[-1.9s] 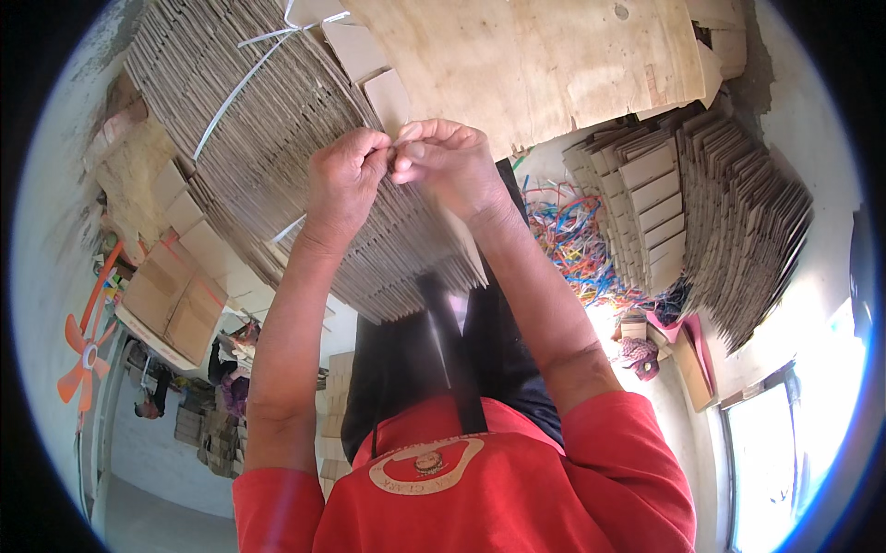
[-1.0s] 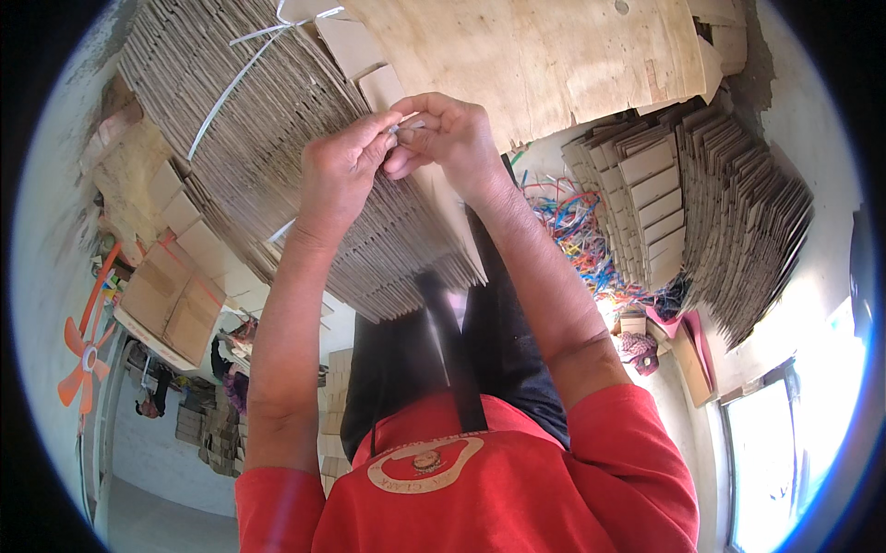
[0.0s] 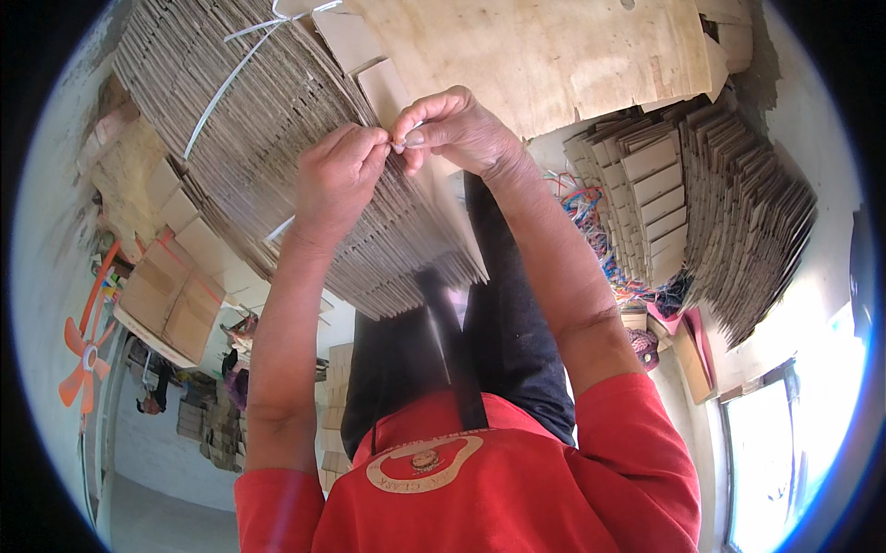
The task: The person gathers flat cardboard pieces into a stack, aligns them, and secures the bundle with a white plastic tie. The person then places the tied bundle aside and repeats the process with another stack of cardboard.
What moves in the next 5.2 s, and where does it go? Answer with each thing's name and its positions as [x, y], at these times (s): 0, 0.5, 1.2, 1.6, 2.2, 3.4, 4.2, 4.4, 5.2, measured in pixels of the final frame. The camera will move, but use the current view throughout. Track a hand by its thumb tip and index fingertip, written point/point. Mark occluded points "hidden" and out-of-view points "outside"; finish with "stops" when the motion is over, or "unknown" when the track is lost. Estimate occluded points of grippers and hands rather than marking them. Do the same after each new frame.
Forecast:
tied bundle of flat cardboard: [277, 152] [277, 152] [277, 152] [277, 152] [277, 152] [277, 152] [277, 152] [277, 152] [330, 97]
knotted white plastic tie: [393, 144] [390, 150] [389, 138] [385, 138] [385, 142] [382, 149] [368, 153] [368, 153] [378, 168]
left hand: [380, 142]/[383, 137] [378, 141]/[380, 137] [384, 137]/[388, 127] [378, 134]/[389, 130] [370, 138]/[378, 140] [354, 152]/[351, 157] [338, 150]/[329, 127] [217, 179]/[177, 175] [239, 172]/[258, 153]
right hand: [406, 137]/[398, 137] [406, 158]/[401, 147] [398, 135]/[411, 127] [391, 135]/[402, 125] [399, 144]/[404, 133] [414, 159]/[407, 143] [455, 128]/[446, 100] [411, 92]/[461, 38] [414, 16]/[394, 29]

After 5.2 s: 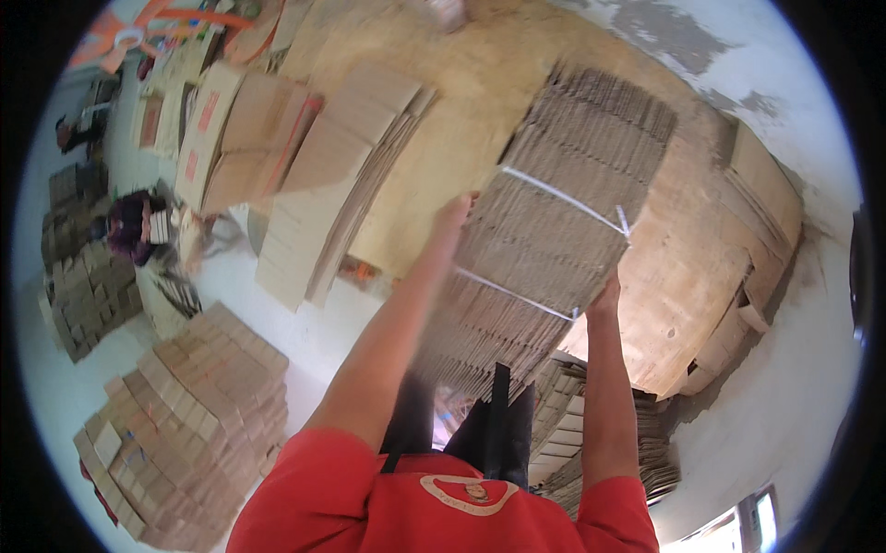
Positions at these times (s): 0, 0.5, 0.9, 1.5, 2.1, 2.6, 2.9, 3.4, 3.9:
tied bundle of flat cardboard: [543, 235] [538, 243] [525, 230] [514, 255] [405, 289] [383, 256] [383, 256] [383, 256] hidden
knotted white plastic tie: [518, 296] [524, 327] [557, 336] [587, 313] [443, 323] [386, 275] hidden hidden hidden
left hand: [472, 196]/[473, 194] [458, 239]/[454, 227] [471, 335]/[451, 303] [538, 346]/[502, 331] [389, 340]/[366, 346] [496, 309]/[471, 310] [554, 226]/[527, 221] [626, 128]/[609, 111] [618, 209]/[612, 192]
right hand: [616, 262]/[595, 247] [622, 251]/[597, 241] [608, 212]/[575, 209] [598, 182]/[574, 189] [455, 263]/[445, 256] [567, 251]/[567, 252] [656, 198]/[652, 201] [672, 248]/[667, 248] [648, 321]/[643, 320]

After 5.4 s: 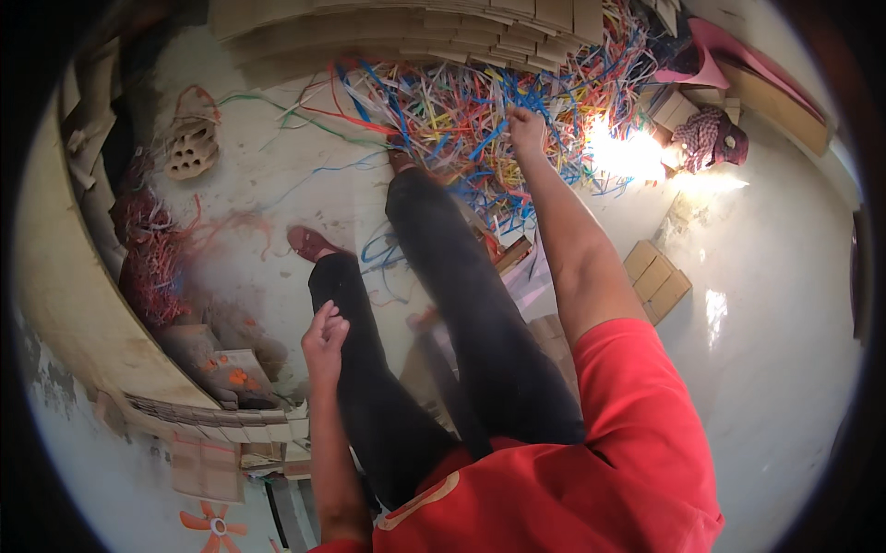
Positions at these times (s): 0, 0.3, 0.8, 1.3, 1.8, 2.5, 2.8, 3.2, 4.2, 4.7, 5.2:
white plastic strap: hidden hidden hidden hidden [426, 197] [383, 262] [373, 253] [319, 234] [338, 331] [367, 323] [377, 299]
white plastic strap: hidden hidden hidden hidden hidden hidden hidden hidden [502, 126] [518, 196] [554, 321]
left hand: [346, 321]/[333, 300] [350, 301]/[340, 285] [366, 271]/[356, 249] [371, 276]/[360, 256] [421, 278]/[406, 246] [199, 292]/[228, 280] [180, 303]/[199, 288] [181, 305]/[210, 294] [309, 278]/[345, 286] [367, 296]/[394, 299] [451, 304]/[464, 290]
right hand: [509, 121]/[503, 114] [484, 105]/[482, 91] [502, 119]/[499, 116] [476, 135]/[477, 141] [461, 263]/[461, 263] [529, 203]/[527, 193] [529, 189]/[529, 179] [518, 150]/[511, 145] [509, 132]/[507, 135] [543, 298]/[547, 302] [578, 400]/[575, 401]

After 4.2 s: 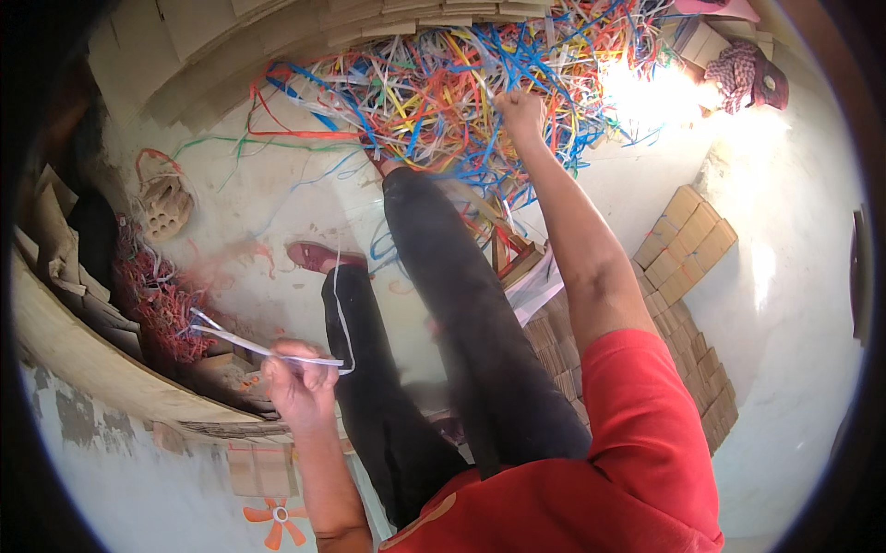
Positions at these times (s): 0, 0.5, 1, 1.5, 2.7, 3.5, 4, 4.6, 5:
white plastic strap: [346, 353] [371, 342] [375, 321] [393, 293] hidden [269, 102] [277, 96] [313, 548] outside
white plastic strap: [490, 94] [520, 185] [580, 324] [607, 283] [336, 392] [324, 359] [327, 351] [301, 467] outside
left hand: [262, 362]/[303, 357] [300, 394]/[339, 379] [335, 451]/[378, 405] [474, 403]/[486, 397] [450, 409]/[455, 396] [360, 405]/[367, 403] [362, 410]/[365, 408] [308, 500]/[329, 482] outside
right hand: [499, 100]/[500, 103] [558, 304]/[563, 306] [603, 406]/[599, 407] [623, 340]/[615, 348] [530, 403]/[527, 403] [297, 162]/[294, 157] [273, 145]/[274, 141] [382, 542]/[388, 538] outside

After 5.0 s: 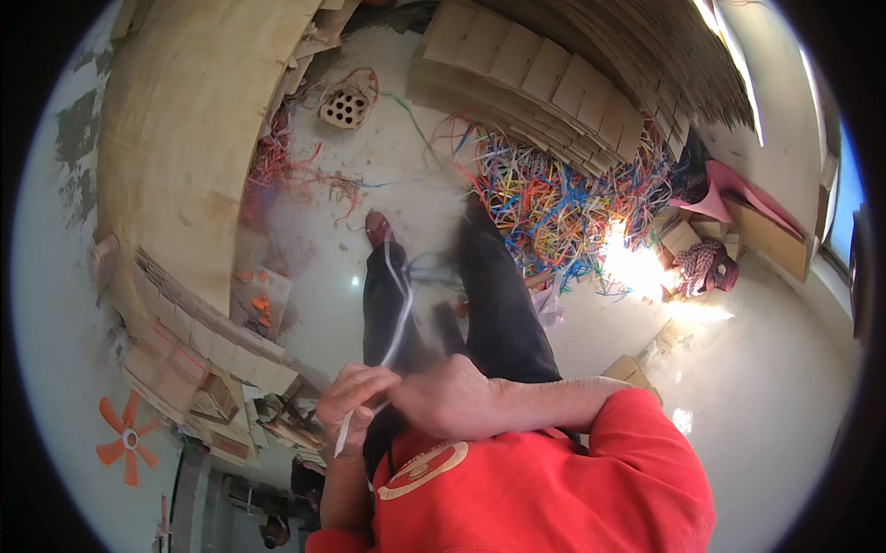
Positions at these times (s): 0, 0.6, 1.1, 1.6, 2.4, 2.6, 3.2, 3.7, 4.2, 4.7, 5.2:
white plastic strap: [399, 325] [223, 470] [189, 398] [187, 283] [184, 147] [187, 138] [191, 82] stops
white plastic strap: [404, 304] [208, 476] [201, 434] [192, 303] [184, 162] [195, 151] [176, 138] stops
loose stack of flat cardboard: [671, 55] [671, 55] [671, 55] [671, 55] [671, 55] [671, 55] [671, 55] [671, 55] [671, 55] [652, 23] [608, 1]
left hand: [374, 411]/[389, 370] [237, 443]/[248, 443] [160, 413]/[168, 408] [171, 379]/[177, 376] [172, 301]/[175, 296] [192, 290]/[194, 297] [222, 253]/[202, 251] [249, 208]/[240, 184] outside outside outside
right hand: [416, 410]/[412, 395] [278, 453]/[260, 426] [216, 402]/[219, 397] [244, 103]/[250, 97] [223, 15]/outside [213, 21]/outside [371, 116]/[371, 104] [457, 240]/[463, 241] [559, 160]/[557, 160] [618, 74]/[604, 66] [603, 53]/[590, 60]

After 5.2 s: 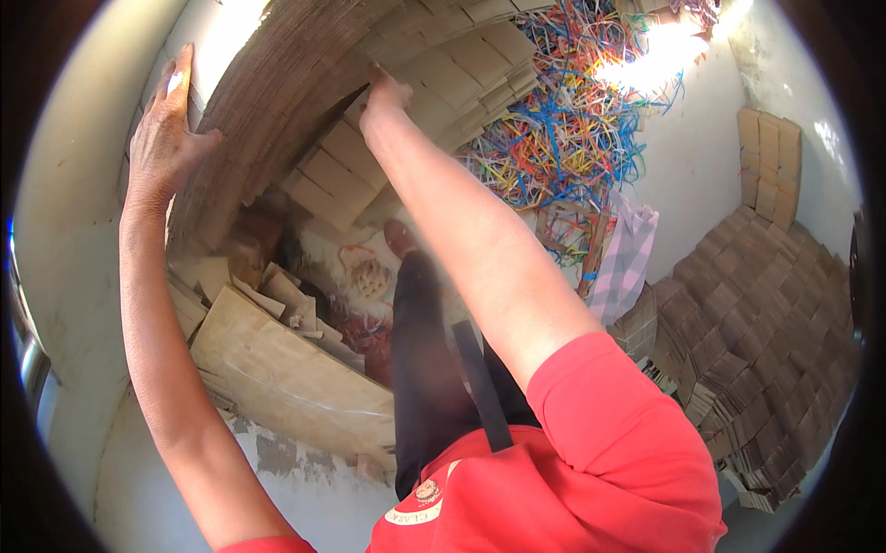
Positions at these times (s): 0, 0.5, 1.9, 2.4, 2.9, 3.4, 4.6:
loose stack of flat cardboard: [277, 90] [264, 109] [513, 206] [555, 329] [391, 441] [399, 408] [383, 410]
left hand: [202, 130]/[187, 47] [169, 139]/[170, 62] [554, 399]/[553, 378] [616, 450]/[607, 475] [463, 472]/[432, 470] [430, 440]/[417, 431] [419, 436]/[406, 427]
right hand: [366, 63]/[376, 72] [351, 73]/[357, 66] [526, 256]/[514, 252] [553, 251]/[524, 238] [336, 427]/[338, 403] [353, 404]/[330, 379] [371, 430]/[336, 432]

